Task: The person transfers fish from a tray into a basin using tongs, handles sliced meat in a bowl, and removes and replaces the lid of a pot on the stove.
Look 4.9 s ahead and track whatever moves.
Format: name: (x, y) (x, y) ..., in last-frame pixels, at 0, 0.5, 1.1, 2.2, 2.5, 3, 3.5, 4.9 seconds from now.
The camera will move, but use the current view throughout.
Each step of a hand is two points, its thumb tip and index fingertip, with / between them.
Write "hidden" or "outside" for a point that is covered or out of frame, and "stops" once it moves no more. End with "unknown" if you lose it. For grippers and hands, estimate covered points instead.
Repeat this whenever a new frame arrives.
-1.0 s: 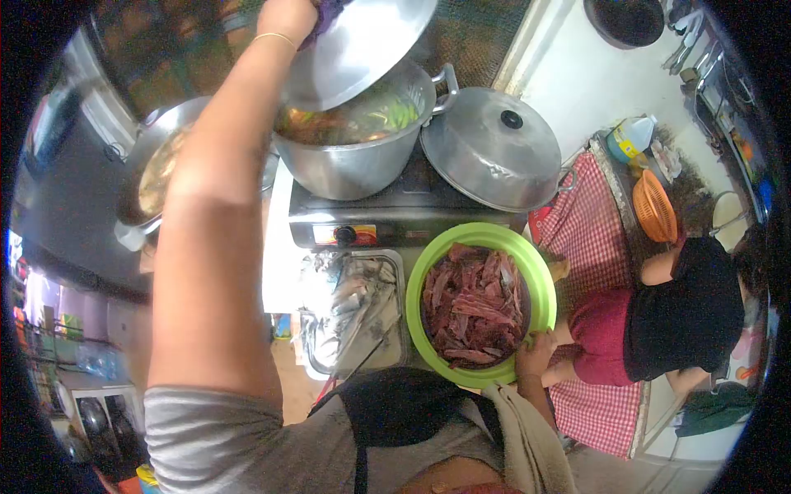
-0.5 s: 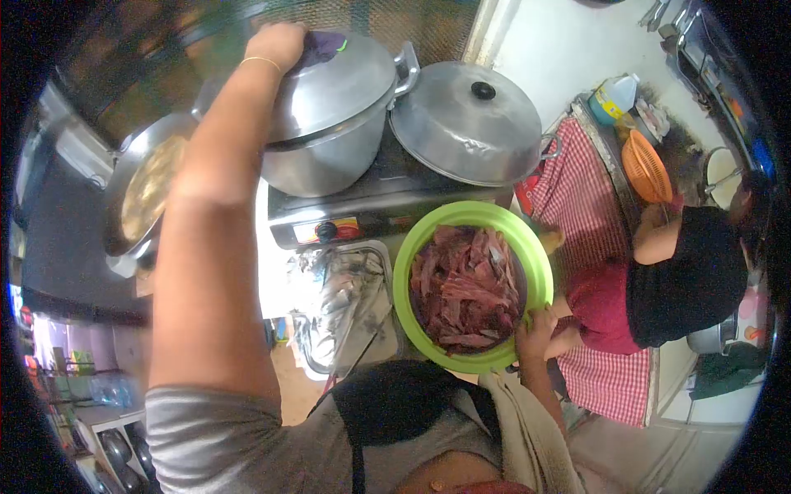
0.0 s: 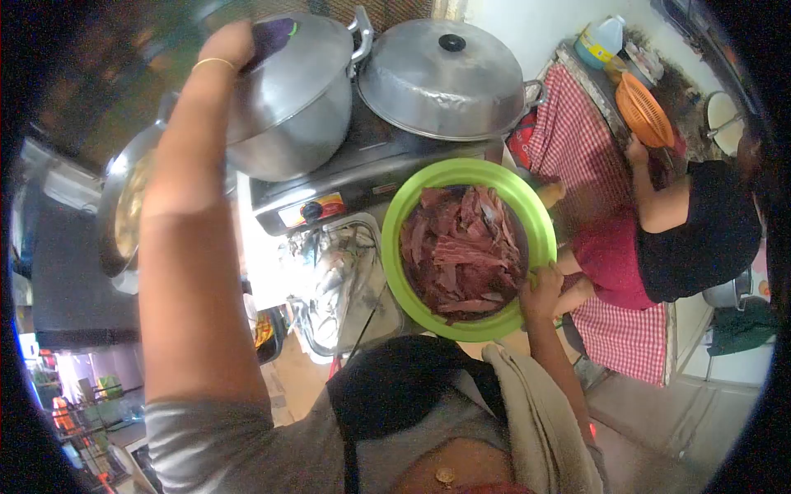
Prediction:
round aluminum pot lid: (279, 69) (256, 72) stops
purple pot holder cloth: (269, 40) (246, 47) stops
green basin of sliced meat: (467, 249) (476, 253) (476, 270) (458, 298) (457, 299) (455, 285) (460, 282) (453, 284)
left hand: (241, 34)/(245, 33) (397, 225)/(399, 210) (405, 387)/(398, 379) (345, 457)/(342, 457) (346, 460)/(343, 459) (345, 461)/(340, 460) (338, 455)/(335, 452) (321, 452)/(317, 450)
right hand: (529, 280)/(533, 268) (528, 281)/(534, 275) (468, 330)/(466, 323) (425, 343)/(423, 334) (424, 343)/(423, 333) (429, 330)/(426, 314) (434, 328)/(430, 315) (371, 358)/(370, 342)

